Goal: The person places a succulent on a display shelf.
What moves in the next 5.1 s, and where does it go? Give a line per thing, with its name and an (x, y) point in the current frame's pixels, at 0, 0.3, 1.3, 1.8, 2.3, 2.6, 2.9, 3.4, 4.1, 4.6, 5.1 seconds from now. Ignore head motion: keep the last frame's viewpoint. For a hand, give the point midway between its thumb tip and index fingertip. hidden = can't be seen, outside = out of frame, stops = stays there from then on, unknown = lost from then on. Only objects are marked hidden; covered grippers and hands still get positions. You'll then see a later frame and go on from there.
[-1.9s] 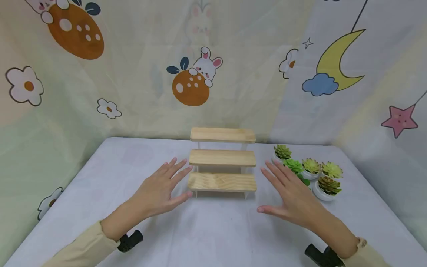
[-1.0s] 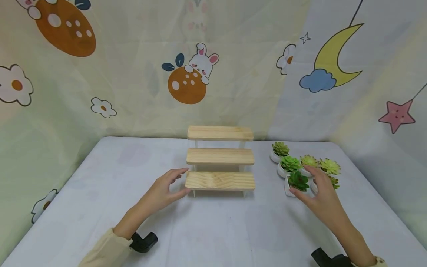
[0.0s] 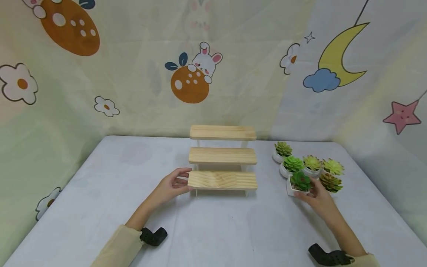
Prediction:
dark green succulent in square white pot: (299, 185) (297, 184) (284, 172) (251, 169) (222, 171) (217, 172) (210, 172) stops
right hand: (304, 185) (302, 186) (292, 174) (259, 170) (228, 173) (223, 173) (217, 172) (216, 172) (224, 172) (262, 159) (294, 155)

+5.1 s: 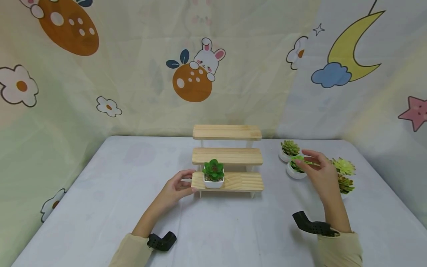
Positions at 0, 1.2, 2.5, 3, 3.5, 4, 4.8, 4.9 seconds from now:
bright green succulent in round white pot: (298, 167) (300, 167) (291, 166) (290, 167) (290, 166) (294, 160) (272, 160) (268, 161)
right hand: (301, 156) (308, 162) (294, 169) (292, 170) (294, 169) (296, 162) (275, 162) (270, 164)

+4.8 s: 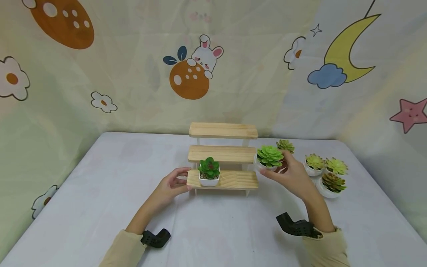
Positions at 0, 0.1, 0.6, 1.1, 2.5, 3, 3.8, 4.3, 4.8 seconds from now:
bright green succulent in round white pot: (268, 159) (264, 160) (247, 168) (237, 173) stops
right hand: (271, 161) (266, 163) (248, 172) (239, 178) (243, 175) (258, 170) (324, 163) (344, 171) (340, 183)

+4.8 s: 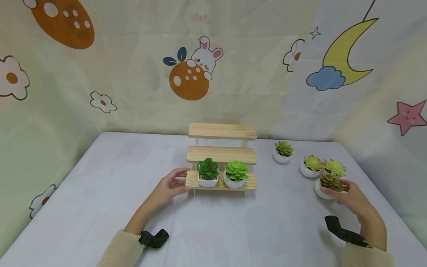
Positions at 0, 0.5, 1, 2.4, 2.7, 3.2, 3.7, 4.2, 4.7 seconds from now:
reddish-brown succulent in round white pot: (329, 186) (329, 186) (328, 186) (290, 154) (273, 151) (251, 148) (236, 144) (224, 141) (222, 145)
right hand: (337, 184) (330, 187) (330, 188) (293, 158) (276, 153) (253, 151) (237, 147) (226, 143) (223, 148)

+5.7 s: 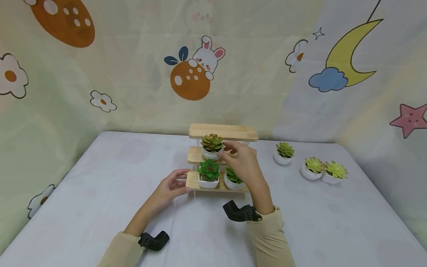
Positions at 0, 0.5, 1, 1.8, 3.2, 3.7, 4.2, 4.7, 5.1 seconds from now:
olive green succulent in round white pot: (284, 153) (284, 153) (284, 153) (284, 153) (278, 154) (275, 155) (275, 156) (278, 153) (281, 147)
right hand: (221, 148) (224, 147) (261, 136) (296, 151) (285, 157) (279, 158) (279, 158) (281, 156) (284, 150)

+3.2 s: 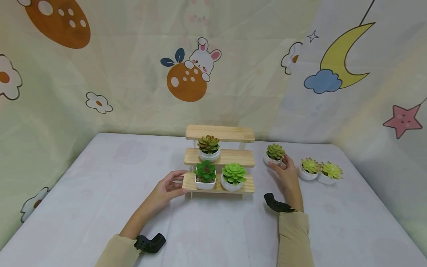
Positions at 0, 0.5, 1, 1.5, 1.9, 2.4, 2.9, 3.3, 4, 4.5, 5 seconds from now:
olive green succulent in round white pot: (274, 155) (271, 156) (271, 156) (274, 153) (277, 148) (270, 140) (247, 141) (233, 144) (228, 146) (228, 147) (233, 147)
right hand: (281, 157) (276, 158) (275, 159) (277, 157) (280, 151) (273, 147) (250, 148) (236, 154) (233, 150) (229, 149) (233, 148)

